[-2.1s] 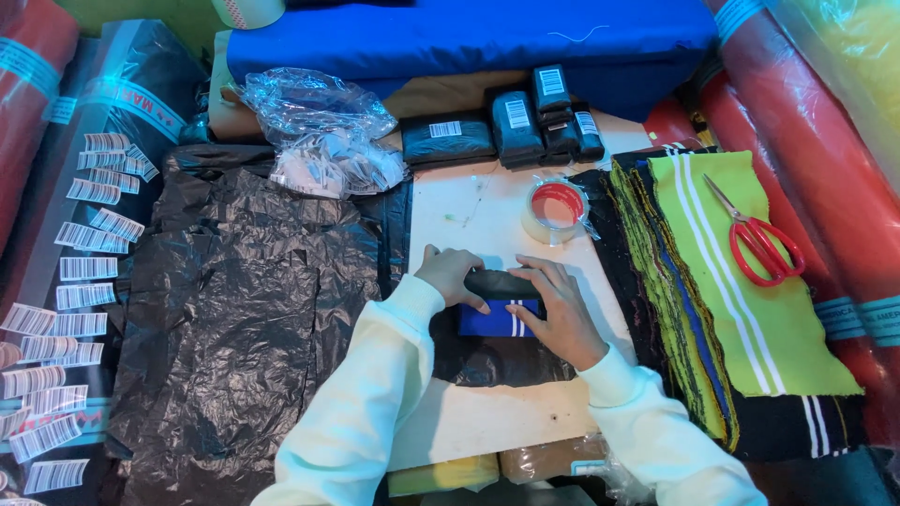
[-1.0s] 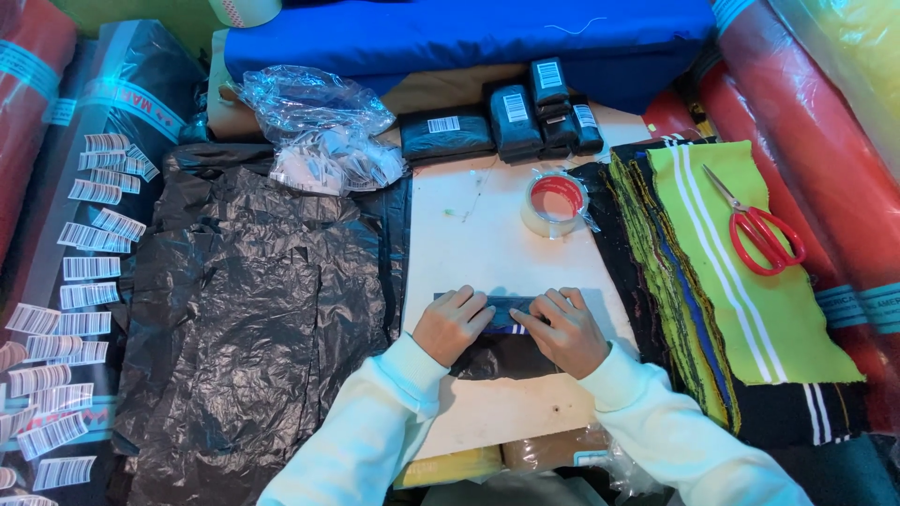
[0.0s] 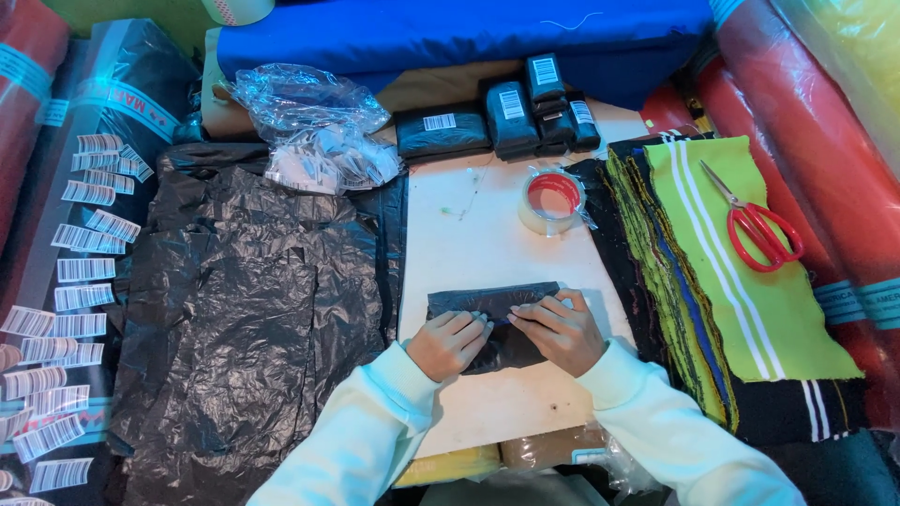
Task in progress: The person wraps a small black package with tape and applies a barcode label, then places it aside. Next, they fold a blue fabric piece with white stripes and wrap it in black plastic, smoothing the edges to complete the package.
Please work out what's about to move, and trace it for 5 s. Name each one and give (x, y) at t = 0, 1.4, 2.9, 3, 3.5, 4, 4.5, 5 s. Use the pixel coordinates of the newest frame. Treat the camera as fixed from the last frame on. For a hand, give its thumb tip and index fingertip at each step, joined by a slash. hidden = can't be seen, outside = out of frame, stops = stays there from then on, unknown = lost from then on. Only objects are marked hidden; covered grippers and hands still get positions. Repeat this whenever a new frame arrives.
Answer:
small black plastic wrapping sheet: (496, 325) (499, 305) (488, 304) (490, 303) (501, 325) (500, 320) (490, 312) (493, 307)
blue fabric piece with white stripes: hidden hidden hidden hidden (501, 319) (501, 305) (493, 291) (490, 288)
left hand: (490, 331)/(484, 336) (482, 299)/(478, 297) (466, 284)/(466, 287) (467, 284)/(465, 290) (478, 335)/(472, 337) (479, 324)/(474, 320) (474, 307)/(478, 301) (476, 285)/(471, 288)
right hand: (513, 314)/(517, 322) (521, 296)/(519, 303) (515, 288)/(499, 288) (517, 288)/(500, 286) (525, 293)/(515, 287) (520, 296)/(517, 281) (506, 307)/(505, 287) (499, 265)/(485, 254)

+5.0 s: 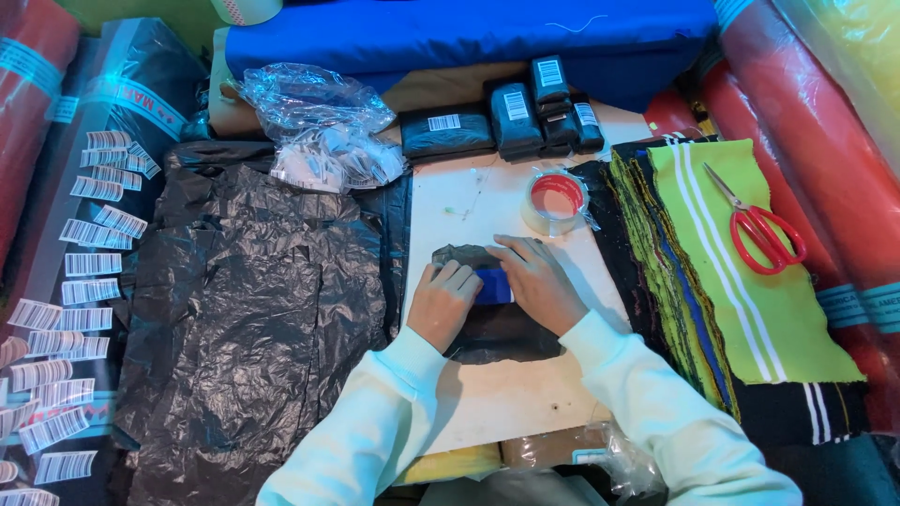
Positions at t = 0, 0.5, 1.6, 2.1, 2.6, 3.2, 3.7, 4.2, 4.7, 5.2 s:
small black plastic wrapping sheet: (495, 306) (491, 309) (497, 314) (498, 319) (499, 318) (496, 293) (498, 283) (494, 282) (496, 283) (495, 293)
left hand: (479, 285)/(474, 287) (472, 281)/(475, 236) (487, 292)/(489, 290) (488, 311)/(483, 309) (484, 359)/(478, 334) (466, 290)/(470, 281) (471, 271)/(474, 269) (474, 274)/(467, 258) (474, 280)/(474, 266) (473, 309)/(471, 311)
right hand: (502, 264)/(488, 254) (495, 259)/(494, 259) (514, 301)/(505, 295) (513, 306)/(508, 304) (514, 310)/(514, 304) (523, 291)/(521, 293) (520, 273)/(522, 273) (522, 273)/(524, 272) (520, 280)/(521, 275) (520, 304)/(527, 313)

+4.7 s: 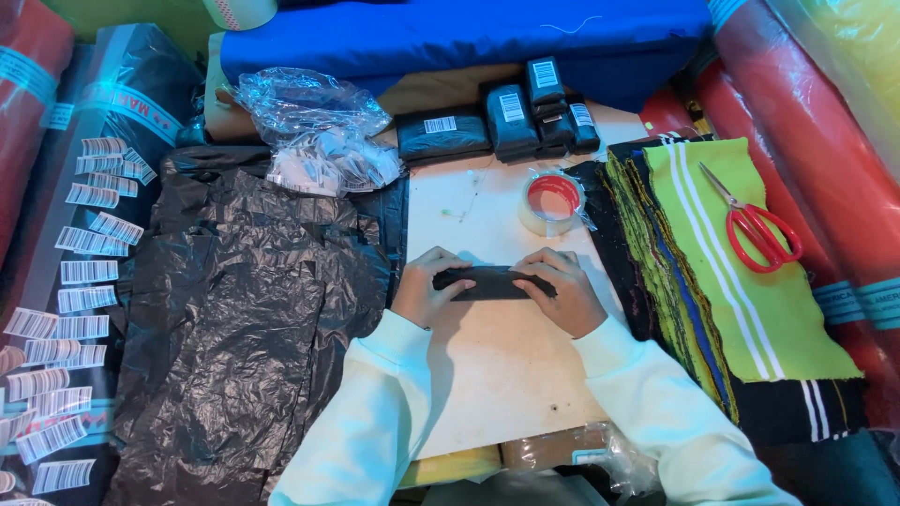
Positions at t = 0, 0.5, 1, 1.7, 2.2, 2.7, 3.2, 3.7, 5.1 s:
left hand: (470, 281)/(470, 267) (470, 310)/(468, 312) (473, 309)/(478, 304) (473, 306)/(472, 307) (470, 307)/(467, 309) (485, 310)/(485, 303) (482, 307)/(481, 308) (481, 310)/(480, 309) (496, 310)/(495, 310)
right hand: (517, 280)/(518, 275) (517, 305)/(524, 313) (519, 305)/(523, 311) (493, 308)/(497, 303) (511, 314)/(516, 309) (515, 311)/(518, 309) (514, 303)/(513, 303) (515, 307)/(516, 305) (525, 293)/(525, 291)

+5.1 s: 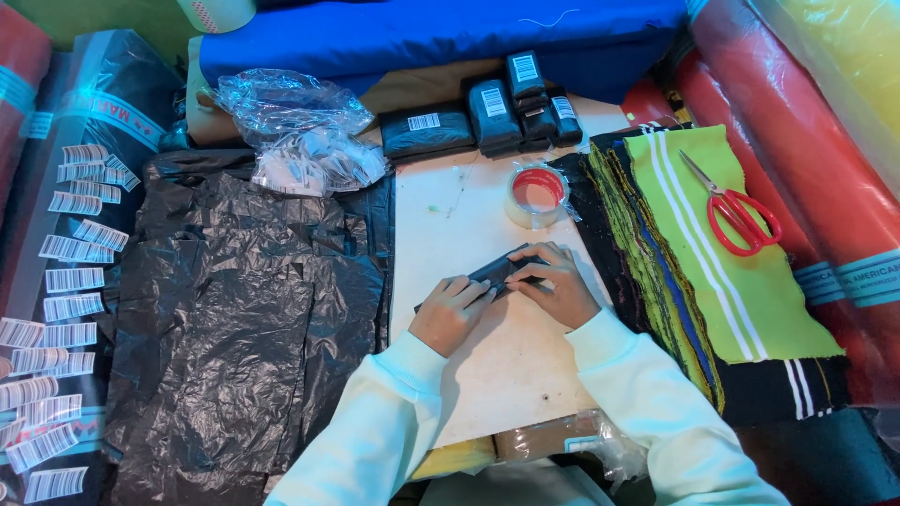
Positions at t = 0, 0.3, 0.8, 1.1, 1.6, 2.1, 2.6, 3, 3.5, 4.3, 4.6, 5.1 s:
small black plastic wrapping sheet: (485, 280) (484, 279) (485, 280) (486, 278) (490, 283) (477, 295) (475, 292) (482, 297) (484, 296) (481, 300) (476, 295) (472, 295)
left hand: (485, 302)/(484, 302) (481, 305)/(482, 300) (477, 309)/(490, 290) (484, 309)/(492, 292) (483, 303)/(487, 283) (427, 274)/(434, 249) (465, 292)/(455, 280) (460, 294)/(455, 287) (465, 294)/(463, 286) (456, 284)/(458, 279) (412, 266)/(409, 253) (466, 305)/(473, 279)
right hand: (513, 284)/(512, 283) (513, 292)/(509, 283) (515, 283)/(512, 282) (514, 282)/(512, 282) (516, 287)/(515, 276) (523, 285)/(528, 291) (511, 299)/(499, 294) (513, 322)/(503, 310) (509, 302)/(498, 301) (484, 304)/(473, 288) (469, 308)/(477, 276) (479, 308)/(476, 274)

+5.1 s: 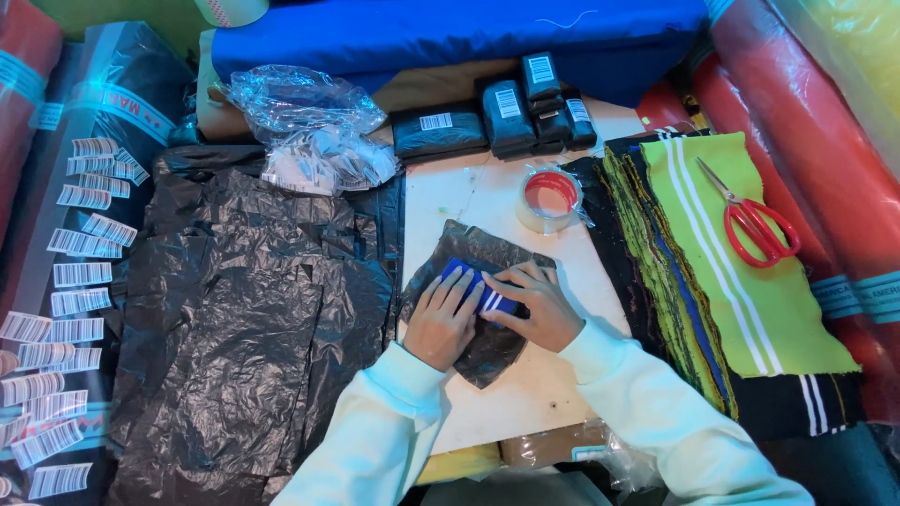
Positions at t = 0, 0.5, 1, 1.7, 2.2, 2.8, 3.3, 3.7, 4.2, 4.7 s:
left hand: (474, 311)/(481, 285) (471, 315)/(485, 301) (468, 311)/(472, 302) (471, 298)/(478, 290) (476, 293)/(475, 290) (480, 296)/(482, 285) (476, 305)/(482, 299) (473, 303)/(480, 295) (473, 308)/(478, 296) (458, 312)/(458, 308)
right hand: (487, 314)/(484, 279) (499, 306)/(492, 291) (518, 274)/(521, 247) (506, 288)/(503, 285) (502, 300)/(502, 295) (498, 304)/(500, 297) (496, 312)/(492, 302) (500, 318)/(498, 318) (488, 310)/(494, 302) (483, 314)/(482, 296)

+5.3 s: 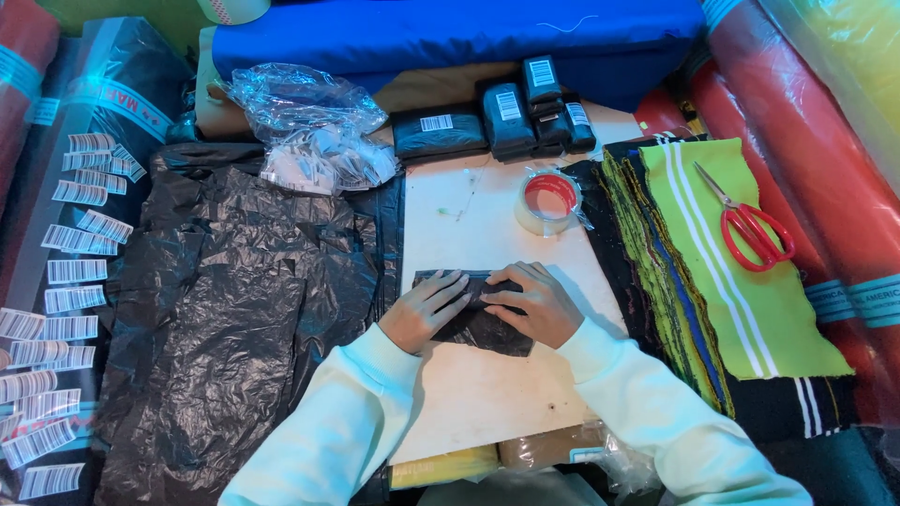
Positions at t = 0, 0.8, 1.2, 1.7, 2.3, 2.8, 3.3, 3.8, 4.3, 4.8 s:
small black plastic wrapping sheet: (474, 309) (476, 303) (472, 294) (469, 293) (475, 295) (476, 296) (478, 297) (480, 277) stops
left hand: (460, 301)/(467, 298) (460, 299)/(462, 285) (460, 306)/(460, 300) (460, 322)/(464, 313) (463, 289)/(465, 287) (466, 298)/(463, 294) (464, 345)/(457, 324) (468, 287)/(466, 288) (457, 297)/(463, 273) (448, 272)/(450, 256)
right hand: (489, 307)/(489, 303) (491, 305)/(488, 286) (491, 298)/(483, 279) (494, 290)/(465, 275) (490, 292)/(491, 279) (488, 293)/(497, 294) (489, 295)/(491, 294) (487, 294)/(502, 297) (499, 283)/(499, 282) (511, 274)/(513, 274)

